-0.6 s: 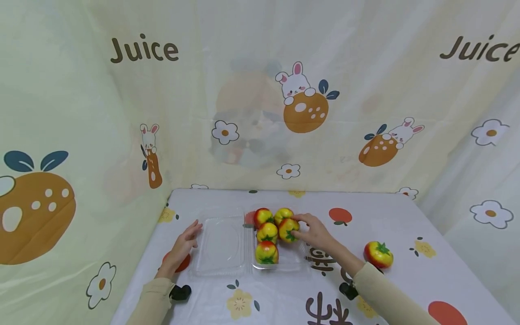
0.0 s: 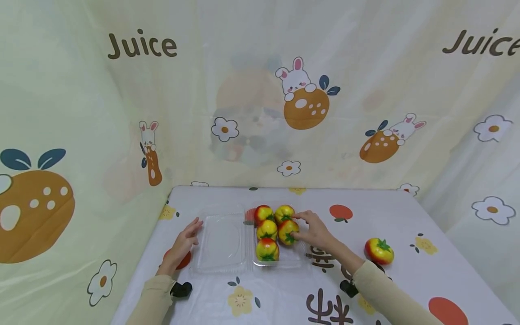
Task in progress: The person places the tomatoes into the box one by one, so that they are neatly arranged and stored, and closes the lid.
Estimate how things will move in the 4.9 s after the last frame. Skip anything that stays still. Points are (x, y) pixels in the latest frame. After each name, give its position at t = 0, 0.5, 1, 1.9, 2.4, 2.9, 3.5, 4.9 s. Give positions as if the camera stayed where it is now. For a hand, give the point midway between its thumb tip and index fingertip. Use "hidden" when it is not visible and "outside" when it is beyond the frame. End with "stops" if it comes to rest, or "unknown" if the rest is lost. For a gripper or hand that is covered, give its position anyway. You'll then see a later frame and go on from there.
red and yellow tomato: (379, 251) (379, 251) (379, 251) (378, 253) (364, 239) (324, 224) (290, 234) (292, 247)
right hand: (299, 223) (336, 210) (381, 229) (389, 245) (375, 231) (335, 219) (301, 227) (300, 243)

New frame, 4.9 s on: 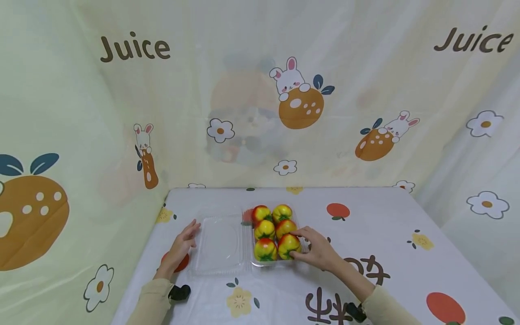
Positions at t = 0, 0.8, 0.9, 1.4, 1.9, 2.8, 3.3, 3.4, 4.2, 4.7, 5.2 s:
clear plastic hinged box lid: (219, 244) (219, 244) (219, 244) (219, 244) (218, 242) (216, 238) (216, 235) (216, 234) (221, 228) (230, 222) (240, 219)
left hand: (209, 231) (209, 228) (208, 227) (207, 221) (206, 219) (204, 210) (204, 203) (203, 202) (205, 186) (219, 186) (232, 189)
right hand: (298, 242) (300, 239) (300, 238) (301, 233) (306, 225) (306, 224) (306, 225) (306, 225) (306, 228) (307, 226) (311, 226)

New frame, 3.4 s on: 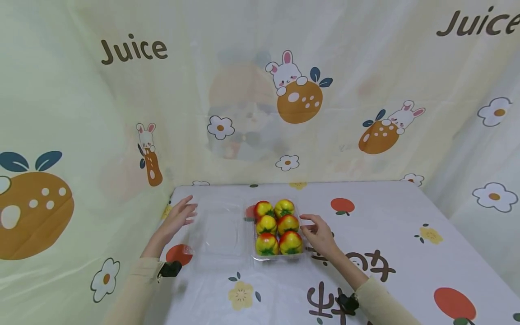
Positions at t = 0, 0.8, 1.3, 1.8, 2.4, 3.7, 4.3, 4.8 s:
clear plastic hinged box lid: (217, 229) (220, 223) (230, 217) (240, 214) (251, 212) (263, 212) (268, 213) (271, 214)
left hand: (205, 198) (206, 183) (218, 183) (232, 185) (243, 184) (258, 186) (264, 190) (269, 194)
right hand: (308, 220) (308, 223) (309, 222) (313, 222) (313, 227) stops

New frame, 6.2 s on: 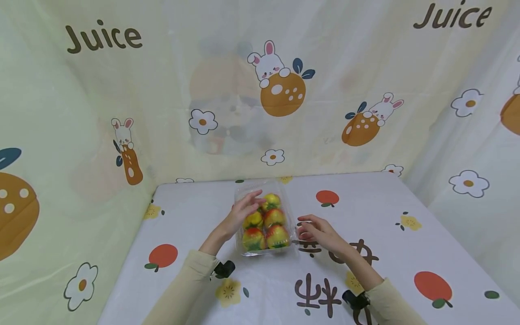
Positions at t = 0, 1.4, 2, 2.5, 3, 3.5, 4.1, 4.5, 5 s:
left hand: (269, 197) (274, 201) (274, 203) (275, 204) (276, 206) (279, 210) (284, 219) stops
right hand: (308, 220) (303, 234) (302, 231) (301, 231) (304, 215) (294, 192) (291, 189) (287, 190) (287, 192)

